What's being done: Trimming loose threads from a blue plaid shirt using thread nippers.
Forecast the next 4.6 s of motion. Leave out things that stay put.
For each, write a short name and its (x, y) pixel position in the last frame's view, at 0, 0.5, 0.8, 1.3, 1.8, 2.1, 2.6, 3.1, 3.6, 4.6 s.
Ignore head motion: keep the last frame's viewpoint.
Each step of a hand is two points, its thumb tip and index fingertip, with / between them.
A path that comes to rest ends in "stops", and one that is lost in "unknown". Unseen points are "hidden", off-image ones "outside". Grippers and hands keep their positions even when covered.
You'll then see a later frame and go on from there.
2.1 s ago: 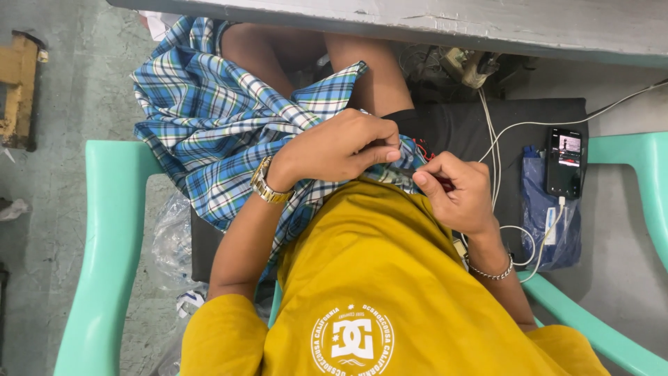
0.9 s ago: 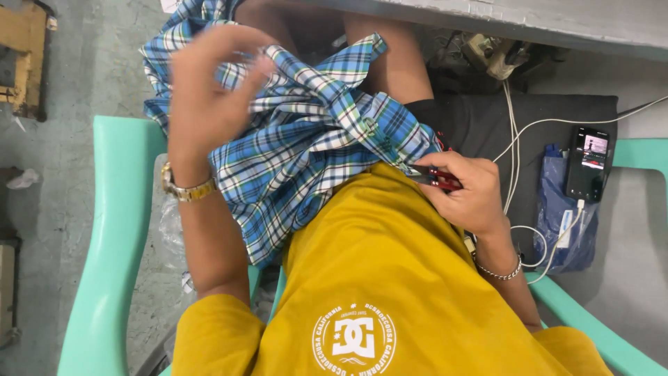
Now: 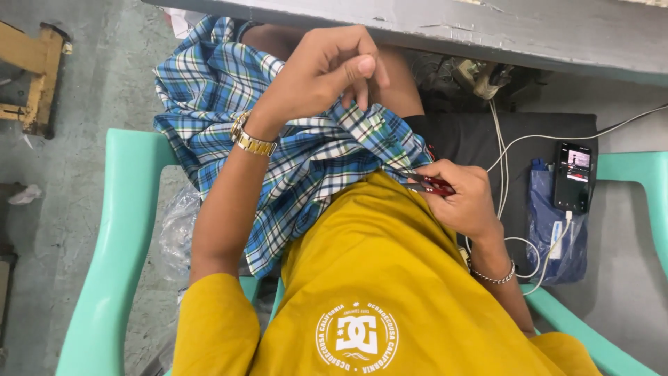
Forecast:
blue plaid shirt: (292, 146) (263, 123) (258, 123) (253, 119) (249, 122) (250, 123) (247, 127) (268, 147) (290, 153) (287, 127)
red-handled thread nippers: (430, 184) (429, 183) (434, 177) (426, 140) (403, 135) (407, 137) (414, 141) (403, 188) (420, 206) (604, 89)
left hand: (373, 63)/(377, 80) (377, 160)/(384, 134) (379, 124)/(375, 125) (383, 113)/(373, 113) (383, 113)/(374, 116) (379, 111)/(371, 117) (357, 103)/(350, 108) (145, 41)/(118, 31) (373, 101)/(375, 104) (394, 99)/(390, 107)
right hand: (416, 182)/(417, 176) (417, 183)/(413, 175) (419, 190)/(417, 165) (409, 144)/(419, 141) (389, 138)/(401, 138) (390, 139)/(401, 140) (391, 147)/(406, 138) (396, 187)/(389, 174) (427, 206)/(407, 199) (572, 90)/(564, 89)

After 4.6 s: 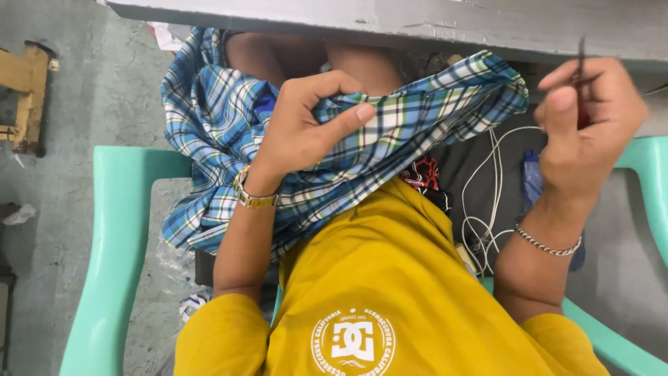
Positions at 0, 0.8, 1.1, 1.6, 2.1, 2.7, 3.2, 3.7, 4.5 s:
blue plaid shirt: (266, 141) (270, 146) (269, 149) (267, 149) (259, 151) (285, 172) (307, 184) (308, 182) (322, 136)
red-handled thread nippers: (580, 86) (464, 152) (468, 163) (449, 163) (481, 154) (396, 219) (422, 241) (414, 259) hidden
left hand: (371, 107)/(369, 115) (390, 139)/(396, 132) (394, 157)/(395, 152) (389, 161)/(391, 154) (387, 176)/(396, 148) (405, 259)/(407, 234) (274, 148)/(272, 134) (237, 92)/(231, 60) (238, 225)/(239, 208)
right hand: (548, 88)/(542, 86) (441, 149)/(449, 155) (440, 166)/(456, 169) (426, 167)/(440, 171) (452, 163)/(460, 164) (382, 227)/(395, 216) (431, 241)/(433, 240) (423, 254)/(426, 253) (526, 45)/(528, 31)

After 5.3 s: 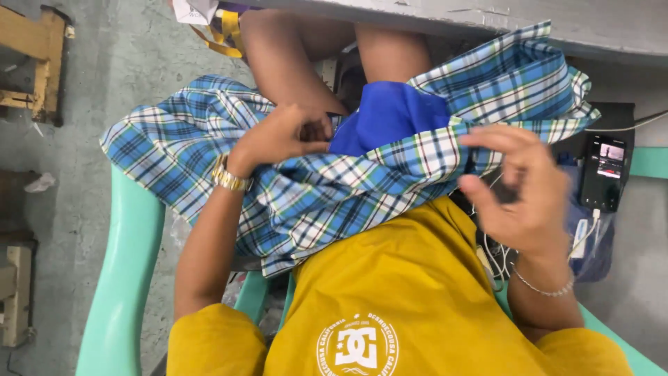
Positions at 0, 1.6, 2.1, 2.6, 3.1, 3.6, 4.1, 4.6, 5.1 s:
blue plaid shirt: (344, 172) hidden (367, 173) (353, 171) (369, 174) (397, 182) (181, 131) (297, 187) (306, 165)
red-handled thread nippers: hidden hidden hidden (541, 255) (484, 251) (483, 266) (461, 230) (443, 200) (428, 175)

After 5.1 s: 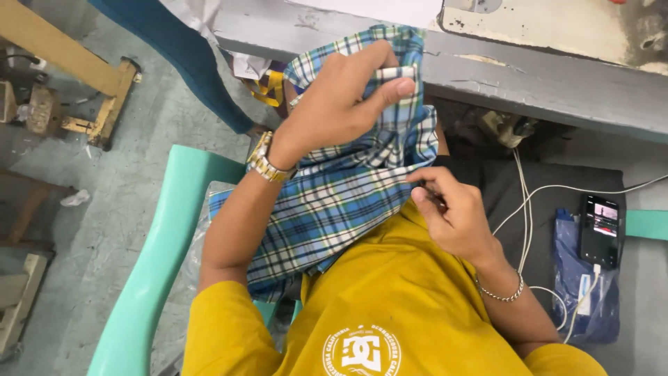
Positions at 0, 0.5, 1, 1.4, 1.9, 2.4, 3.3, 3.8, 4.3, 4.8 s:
blue plaid shirt: (339, 178) (354, 174) (371, 175) (371, 177) (364, 158) (369, 155) (370, 161) (370, 162) (374, 159) (376, 162)
red-handled thread nippers: (436, 198) (432, 196) (511, 164) (513, 166) (502, 196) (456, 215) (449, 214) stops
left hand: (410, 91)/(392, 85) (419, 142)/(412, 126) (435, 136)/(443, 127) (427, 124)/(438, 106) (434, 156)/(436, 137) (431, 188)/(426, 152) (423, 187)/(423, 153) (420, 187)/(422, 156) stops
right hand: (417, 194)/(406, 182) (411, 182)/(419, 186) (477, 159)/(481, 160) (470, 152)/(481, 147) (485, 205)/(479, 183) (451, 212)/(428, 214) (446, 210)/(424, 214) stops

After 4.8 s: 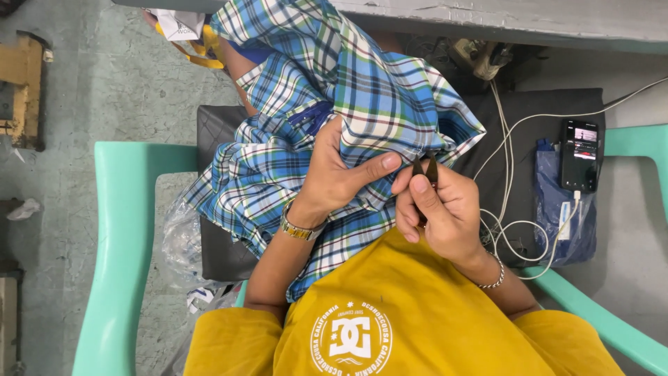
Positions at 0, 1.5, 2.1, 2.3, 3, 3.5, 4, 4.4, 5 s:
red-handled thread nippers: (425, 180) (432, 174) (459, 179) (463, 172) (442, 176) (450, 176) (428, 179) (420, 191) (412, 199)
left hand: (392, 158)/(390, 124) (404, 157)/(402, 137) (397, 152)/(403, 131) (396, 154)/(402, 135) (386, 152)/(391, 134) (379, 130)/(385, 108) (379, 113)/(385, 94) (375, 164)/(366, 144) (380, 157)/(381, 164)
right hand: (419, 179)/(395, 189) (430, 167)/(418, 176) (417, 161)/(433, 153) (432, 152)/(434, 155) (419, 168)/(425, 166) (411, 163)/(425, 156) (396, 168)/(411, 170) (392, 180)/(394, 152) (386, 196)/(375, 177)

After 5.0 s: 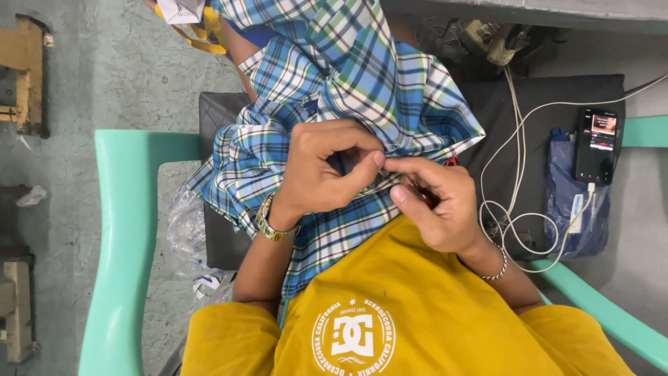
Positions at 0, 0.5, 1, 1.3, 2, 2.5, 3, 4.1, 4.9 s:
blue plaid shirt: (334, 120) (320, 123) (327, 125) (324, 125) (315, 132) (315, 129) (317, 129) (321, 129) (323, 130)
red-handled thread nippers: (422, 192) (429, 187) (409, 184) (413, 181) (412, 179) (411, 177) (413, 177) (407, 179) (438, 160)
left hand: (389, 149)/(390, 157) (383, 140)/(393, 135) (383, 141)/(394, 132) (387, 143)/(398, 134) (389, 145)/(400, 140) (390, 145)/(401, 140) (390, 144)/(403, 139) (384, 146)/(395, 144) (385, 180)/(394, 180)
right hand: (394, 189)/(383, 169) (450, 170)/(390, 174) (417, 166)/(385, 177) (424, 163)/(389, 179) (421, 158)/(390, 177) (423, 155)/(389, 176) (424, 157)/(389, 176) (414, 163)/(391, 180) (409, 158)/(410, 143)

